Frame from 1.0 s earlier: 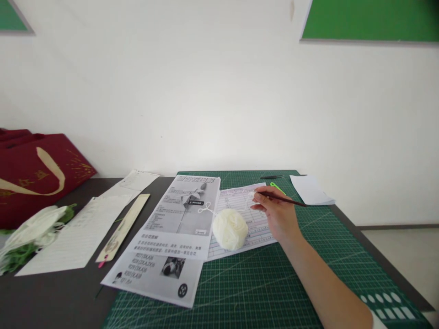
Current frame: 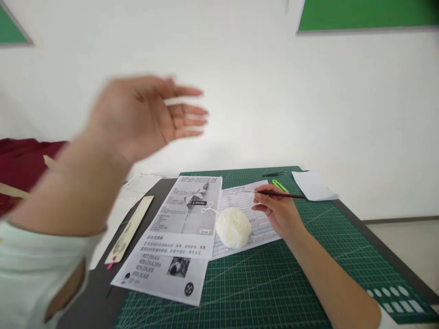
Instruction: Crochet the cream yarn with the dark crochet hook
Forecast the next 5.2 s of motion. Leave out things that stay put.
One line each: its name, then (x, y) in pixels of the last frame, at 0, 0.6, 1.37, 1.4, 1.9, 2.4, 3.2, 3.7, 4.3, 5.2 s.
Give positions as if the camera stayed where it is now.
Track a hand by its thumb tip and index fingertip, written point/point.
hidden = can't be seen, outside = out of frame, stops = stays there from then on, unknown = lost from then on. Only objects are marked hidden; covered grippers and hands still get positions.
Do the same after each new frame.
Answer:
dark crochet hook: (276, 194) (269, 199) (260, 205) (260, 205) (267, 201) (265, 202) (261, 204) (263, 207) (265, 202) (264, 201)
cream yarn crochet piece: (252, 196) (247, 206) (241, 212) (242, 213) (247, 208) (244, 208) (243, 211) (238, 210) stops
left hand: (181, 125)/(212, 130) (231, 200)/(244, 190) (207, 180)/(220, 174) (216, 184)/(225, 183) (226, 193)/(237, 185) (246, 208)/(245, 178) (243, 208)/(243, 179) (238, 209)/(242, 182) (243, 212)/(247, 185) (233, 212)/(240, 182)
right hand: (257, 195)/(259, 190) (250, 205)/(251, 199) (244, 214)/(245, 209) (244, 213)/(246, 208) (249, 208)/(251, 203) (247, 208)/(249, 203) (245, 209)/(245, 203) (244, 209)/(242, 204) (255, 200)/(252, 203) (258, 199)/(256, 201)

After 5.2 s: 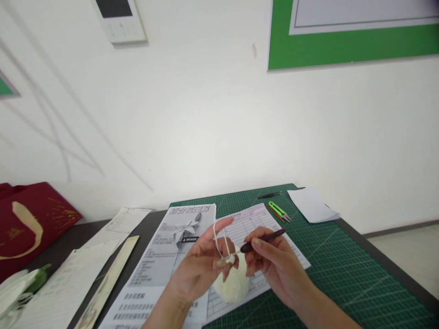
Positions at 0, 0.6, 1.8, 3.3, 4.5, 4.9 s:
dark crochet hook: (259, 242) (253, 247) (260, 252) (256, 255) (258, 255) (264, 249)
cream yarn crochet piece: (230, 260) (234, 257) (237, 262) (240, 272) (242, 269) (241, 257)
left hand: (224, 265)/(230, 221) (237, 261)/(238, 223) (227, 259)/(231, 217) (215, 225)/(232, 227) (221, 253)/(234, 258) (245, 267)/(248, 230)
right hand: (253, 241)/(250, 243) (242, 253)/(238, 248) (245, 263)/(244, 254) (246, 270)/(241, 261) (249, 267)/(245, 259) (244, 257)/(242, 250)

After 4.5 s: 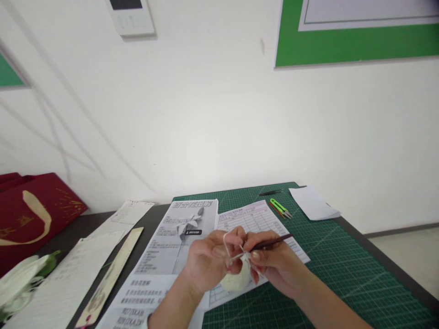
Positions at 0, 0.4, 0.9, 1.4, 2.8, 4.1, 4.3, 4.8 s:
dark crochet hook: (261, 247) (266, 241) (262, 244) (263, 242) (269, 245) (271, 239) (272, 240) (279, 238)
cream yarn crochet piece: (245, 259) (243, 248) (243, 252) (237, 249) (239, 252) (237, 245) stops
left hand: (225, 244)/(237, 248) (247, 258)/(251, 223) (243, 251)/(246, 223) (230, 251)/(234, 219) (236, 255)/(242, 217) (231, 248)/(236, 214) (230, 248)/(233, 216) (231, 247)/(234, 222)
right hand: (251, 257)/(248, 250) (247, 248)/(245, 241) (245, 250)/(241, 244) (246, 250)/(243, 244) (255, 244)/(258, 247) (260, 227)/(257, 240) (259, 228)/(257, 240) (267, 222)/(263, 239)

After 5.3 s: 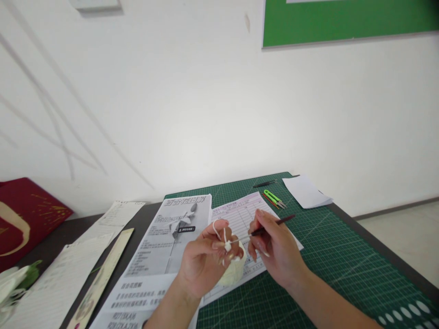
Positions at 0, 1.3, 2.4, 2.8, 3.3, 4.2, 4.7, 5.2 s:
dark crochet hook: (266, 228) (258, 237) (262, 241) (267, 243) (265, 237) (262, 240) stops
cream yarn crochet piece: (228, 246) (212, 238) (214, 237) stops
left hand: (222, 249)/(225, 226) (214, 233)/(211, 219) (216, 229)/(214, 217) (219, 229)/(218, 219) (218, 227)/(216, 213) (219, 229)/(215, 217) stops
right hand: (257, 211)/(257, 230) (243, 233)/(246, 236) (244, 234)/(246, 242) (248, 233)/(248, 245) (252, 227)/(252, 240) (245, 234)/(245, 240) (246, 234)/(246, 239) (247, 233)/(248, 242)

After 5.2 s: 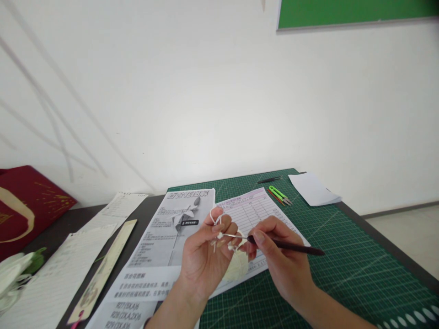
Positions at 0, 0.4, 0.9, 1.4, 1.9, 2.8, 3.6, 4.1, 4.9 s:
dark crochet hook: (274, 243) (274, 244) (274, 244) (274, 244) (274, 244) (275, 240) (276, 241) (279, 241) (282, 238)
cream yarn crochet piece: (220, 236) (221, 236) (221, 236) (222, 236) (222, 236) (229, 232) (225, 233) (222, 232) (224, 236)
right hand: (254, 233)/(256, 243) (255, 234)/(255, 243) (255, 234)/(255, 243) (256, 234)/(255, 243) (255, 235)/(254, 244) (254, 236)/(253, 233) (255, 233)/(252, 234) (254, 233)/(257, 238) (260, 226)/(262, 235)

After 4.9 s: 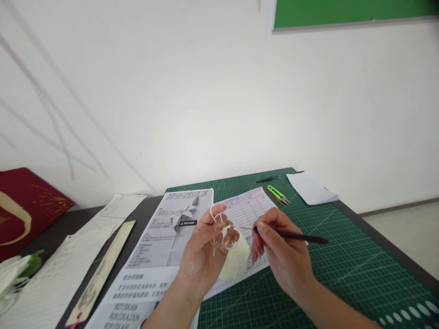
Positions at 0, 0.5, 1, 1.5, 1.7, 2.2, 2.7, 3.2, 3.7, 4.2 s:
dark crochet hook: (281, 234) (287, 241) (281, 240) (279, 237) (279, 237) (278, 237) (276, 236) (275, 229) (270, 234) (268, 229)
cream yarn crochet piece: (224, 233) (228, 235) (225, 238) (225, 238) (225, 238) (225, 239) (227, 240) (244, 243) (237, 240) (242, 241)
left hand: (224, 225)/(223, 208) (232, 228)/(232, 212) (225, 231)/(227, 211) (226, 231)/(229, 212) (225, 232)/(229, 212) (227, 232)/(230, 213) (229, 233)/(231, 214) (244, 241)/(244, 215) (238, 240)/(236, 203) (242, 238)/(242, 215)
right hand: (259, 223)/(262, 232) (265, 220)/(265, 246) (266, 221)/(262, 242) (267, 220)/(262, 238) (267, 220)/(263, 239) (266, 220)/(262, 239) (264, 221)/(260, 240) (262, 217)/(257, 229) (259, 224)/(250, 239) (263, 217)/(254, 227)

